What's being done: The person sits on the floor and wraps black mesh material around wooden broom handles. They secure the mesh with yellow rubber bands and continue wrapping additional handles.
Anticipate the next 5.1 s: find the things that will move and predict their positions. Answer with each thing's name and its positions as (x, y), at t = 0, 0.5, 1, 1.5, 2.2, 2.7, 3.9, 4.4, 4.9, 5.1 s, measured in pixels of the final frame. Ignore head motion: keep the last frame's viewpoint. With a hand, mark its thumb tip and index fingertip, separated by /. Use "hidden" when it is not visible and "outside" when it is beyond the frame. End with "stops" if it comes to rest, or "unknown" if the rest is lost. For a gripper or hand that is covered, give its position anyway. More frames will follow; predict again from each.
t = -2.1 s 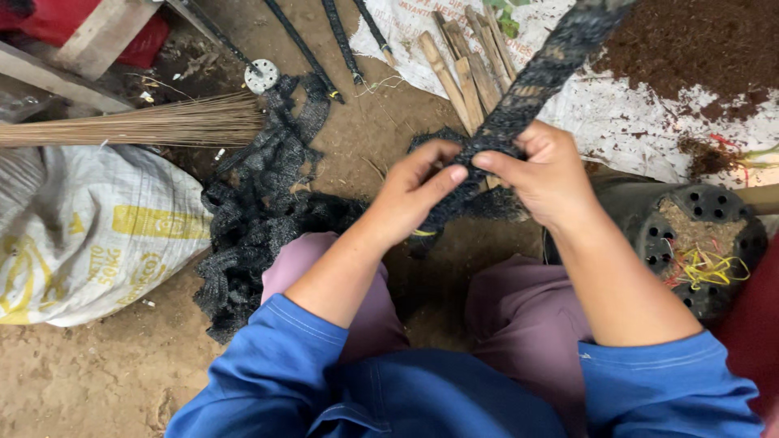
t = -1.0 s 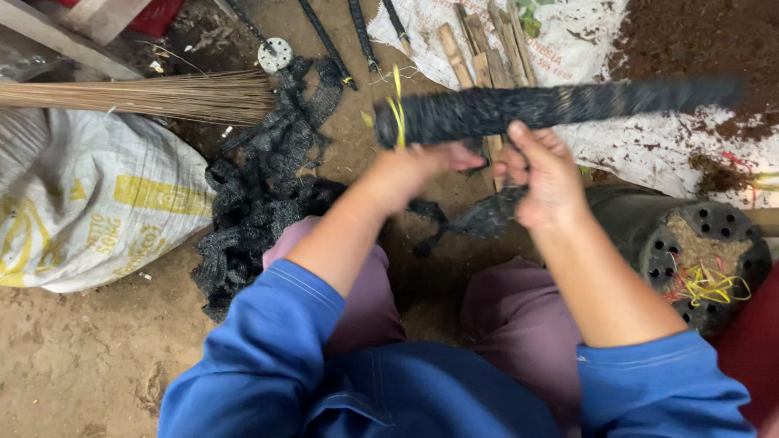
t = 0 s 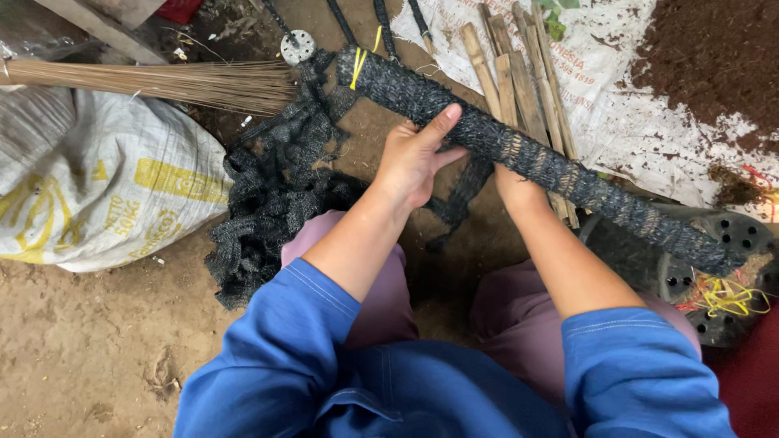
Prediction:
flat wooden stick wrapped in black mesh with yellow ties: (523, 153) (455, 134) (454, 175) (448, 153) (440, 146) (440, 130) (423, 115) (374, 100) (403, 100) (433, 137)
long strip of black mesh: (469, 185) (438, 174) (489, 148) (498, 147) (489, 147) (490, 144) (491, 152) (461, 173) (394, 168) (438, 195)
left hand: (450, 112)/(455, 115) (437, 110)/(429, 109) (458, 170)/(461, 156) (452, 137)/(455, 124) (447, 128)/(439, 116) (449, 120)/(432, 116) (427, 117)/(405, 98) (369, 88)/(339, 64) (375, 92)/(357, 79) (421, 122)/(410, 96)
right hand: (494, 144)/(496, 140) (463, 270)/(447, 232) (477, 159)/(461, 149) (490, 153)/(503, 140) (487, 154)/(507, 143) (440, 185)/(453, 192) (439, 189)/(429, 141) (500, 217)/(516, 208) (472, 223)/(470, 208) (520, 157)/(518, 136)

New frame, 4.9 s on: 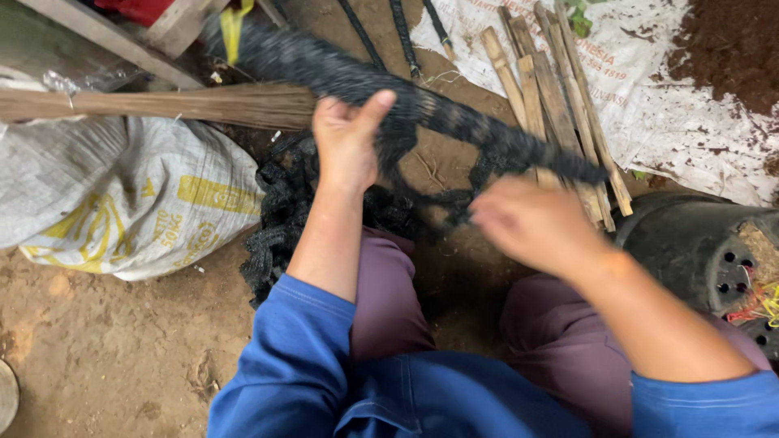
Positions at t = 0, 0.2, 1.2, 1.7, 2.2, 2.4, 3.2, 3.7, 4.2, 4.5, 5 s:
flat wooden stick wrapped in black mesh with yellow ties: (414, 105) (443, 139) (460, 152) (449, 149) (441, 132) (440, 132) (481, 158) (475, 146) (458, 132) (456, 146) (455, 148)
long strip of black mesh: (408, 170) (451, 195) (504, 157) (493, 159) (500, 156) (505, 155) (515, 174) (507, 157) (521, 156) (507, 151) (505, 144)
left hand: (386, 98)/(369, 87) (430, 125)/(418, 100) (464, 133)/(459, 115) (458, 132)/(449, 104) (451, 116)/(424, 106) (454, 116)/(415, 106) (462, 147)/(479, 119) (472, 140)/(482, 117) (458, 122)/(457, 97) (450, 130)/(462, 106) (448, 139)/(456, 119)
right hand: (487, 222)/(486, 207) (532, 153)/(530, 133) (490, 158)/(497, 149) (489, 152)/(511, 142) (441, 182)/(463, 176) (452, 171)/(466, 170) (499, 151)/(489, 145) (495, 154)/(505, 151) (525, 141)/(532, 140) (524, 157)/(536, 148) (513, 141)/(525, 132)

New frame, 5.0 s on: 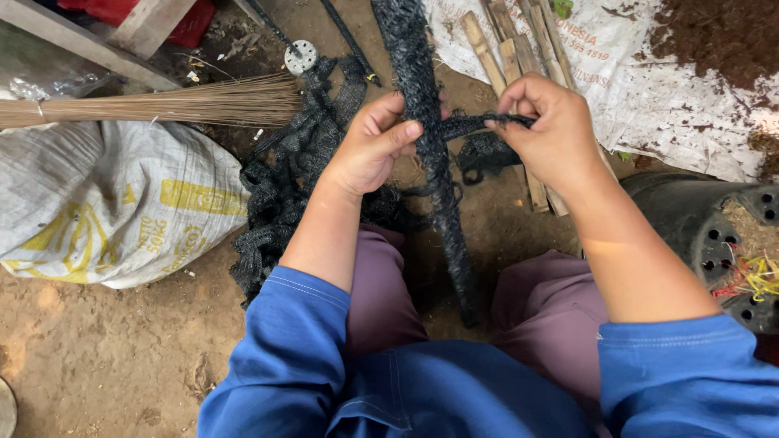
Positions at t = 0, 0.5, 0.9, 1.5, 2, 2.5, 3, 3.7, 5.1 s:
flat wooden stick wrapped in black mesh with yellow ties: (430, 136) (438, 132) (415, 131) (457, 128) (465, 136) (425, 131) (382, 100) (418, 117) (429, 169)
long strip of black mesh: (481, 129) (473, 148) (444, 158) (469, 166) (503, 156) (524, 127) (493, 141) (409, 192) (457, 193)
left hand: (422, 127)/(429, 106) (437, 113)/(411, 98) (429, 101)/(404, 92) (421, 100)/(415, 102) (461, 135)/(455, 133) (423, 120)/(411, 121) (384, 95)/(359, 107) (391, 105)/(379, 120) (411, 92)/(422, 76)
right hand: (489, 126)/(499, 116) (457, 153)/(467, 136) (429, 167)/(441, 144) (463, 148)/(469, 132) (484, 148)/(490, 141) (561, 127)/(569, 115) (577, 192)/(576, 178) (413, 263)/(412, 254) (448, 142)/(423, 144)

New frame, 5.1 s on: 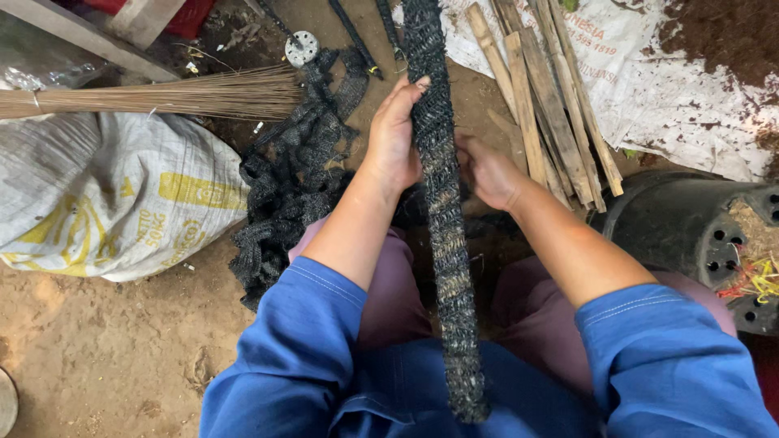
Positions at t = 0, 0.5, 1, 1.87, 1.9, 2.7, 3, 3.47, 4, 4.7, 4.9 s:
flat wooden stick wrapped in black mesh with yellow ties: (438, 164) (441, 165) (433, 158) (449, 123) (447, 121) (459, 116) (468, 119) (444, 117) (432, 102) (422, 98) (417, 99)
long strip of black mesh: (465, 189) (480, 161) (491, 139) (500, 126) (500, 126) (479, 162) (508, 163) (517, 129) (499, 141) (434, 148) (433, 148)
left hand: (423, 84)/(434, 68) (431, 91)/(441, 78) (427, 91)/(439, 79) (432, 83)/(429, 70) (433, 82)/(428, 73) (418, 76)/(417, 78) (471, 132)/(466, 124) (450, 127)/(422, 129) (441, 103)/(413, 110) (430, 100)/(424, 102) (428, 100)/(423, 100)
right hand: (457, 136)/(432, 138) (468, 141)/(470, 142) (485, 124)/(493, 120) (488, 120)/(501, 109) (484, 121)/(497, 111) (463, 142)/(469, 118) (486, 139)/(481, 120) (529, 138)/(534, 128) (498, 146)/(500, 134) (438, 177)/(436, 164) (442, 176)/(431, 149)

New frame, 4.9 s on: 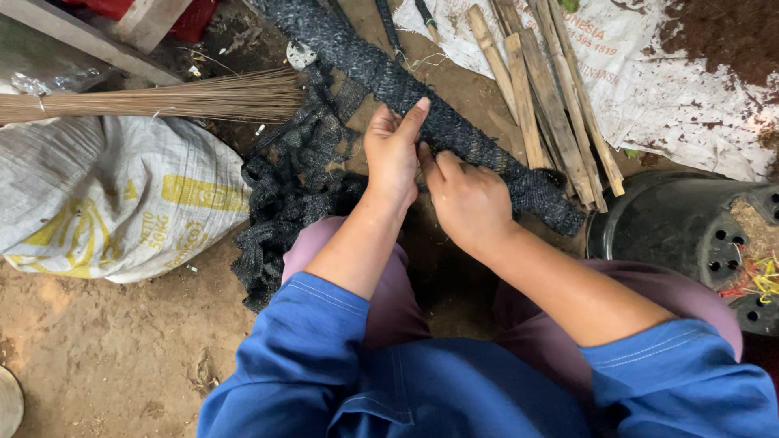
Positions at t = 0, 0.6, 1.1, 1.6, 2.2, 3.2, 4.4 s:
flat wooden stick wrapped in black mesh with yellow ties: (411, 100) (403, 94) (405, 77) (406, 75) (462, 133) (429, 99) (449, 102)
long strip of black mesh: (428, 148) (426, 148) (438, 209) (402, 179) (434, 211) (478, 156) (492, 163)
left hand: (423, 101)/(418, 101) (424, 97)/(414, 95) (420, 93)/(413, 79) (403, 69)/(397, 49) (466, 135)/(468, 115) (445, 103)/(434, 89) (462, 125)/(463, 118)
right hand: (437, 176)/(426, 150) (435, 174)/(427, 151) (456, 216)/(433, 187) (462, 262)/(438, 244) (454, 180)/(449, 180) (467, 156)/(488, 148) (477, 142)/(483, 143)

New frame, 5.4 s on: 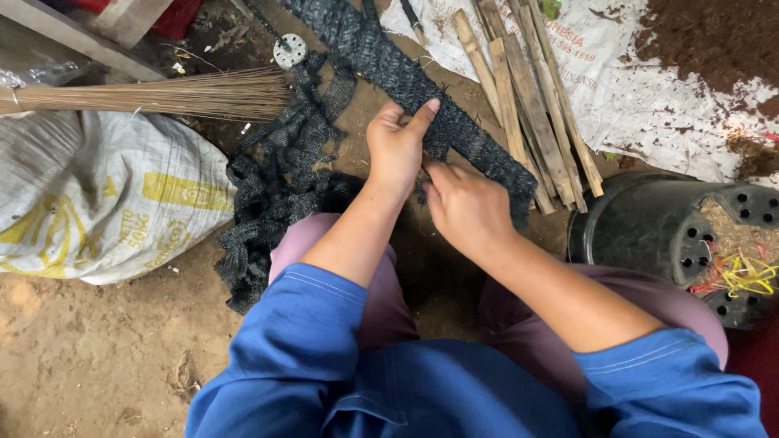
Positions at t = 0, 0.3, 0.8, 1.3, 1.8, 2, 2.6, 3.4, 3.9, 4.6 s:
flat wooden stick wrapped in black mesh with yellow ties: (402, 80) (391, 85) (391, 82) (397, 82) (437, 119) (431, 120) (418, 97) (412, 82) (457, 88) (430, 80)
long strip of black mesh: (436, 151) (434, 151) (427, 183) (429, 185) (465, 158) (471, 196) (483, 165) (439, 182) (446, 186) (510, 149)
left hand: (434, 103)/(428, 109) (423, 103)/(422, 102) (424, 104)/(425, 110) (421, 102)/(425, 104) (438, 131)/(440, 130) (432, 130)/(438, 128) (435, 125)/(440, 110) (442, 117)/(426, 123) (467, 138)/(460, 115) (449, 134)/(443, 120)
right hand: (430, 186)/(429, 162) (437, 180)/(426, 140) (452, 170)/(435, 139) (459, 182)/(443, 145) (475, 150)/(456, 142) (461, 174)/(446, 168) (466, 165)/(476, 156) (445, 172)/(465, 159) (476, 138)/(482, 140) (529, 156)/(541, 145)

